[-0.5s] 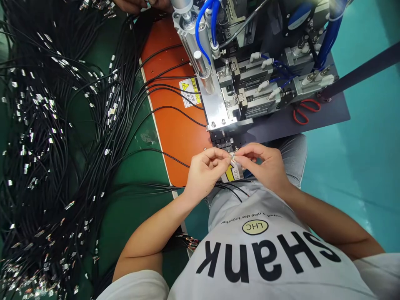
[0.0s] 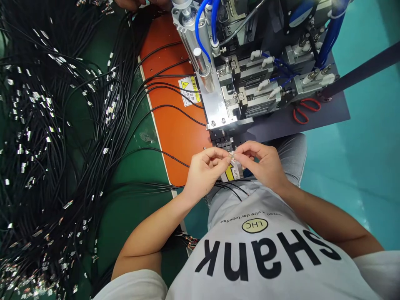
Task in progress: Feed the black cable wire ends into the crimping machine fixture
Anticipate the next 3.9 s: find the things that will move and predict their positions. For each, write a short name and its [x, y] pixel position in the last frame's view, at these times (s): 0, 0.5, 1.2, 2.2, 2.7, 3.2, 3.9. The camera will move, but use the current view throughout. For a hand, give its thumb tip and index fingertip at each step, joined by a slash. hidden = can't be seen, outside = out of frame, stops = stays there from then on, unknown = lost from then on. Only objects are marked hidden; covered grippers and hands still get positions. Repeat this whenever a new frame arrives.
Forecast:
black cable with stripped wire ends: [162, 152] [164, 144] [168, 139] stops
left hand: [236, 158]/[230, 161] [219, 152]/[225, 147] [216, 146]/[225, 140] stops
right hand: [235, 156]/[235, 158] [235, 140]/[237, 143] [231, 134]/[233, 137] [232, 135]/[235, 138] [236, 136]/[236, 138] [235, 137]/[235, 143] [237, 139]/[235, 142]

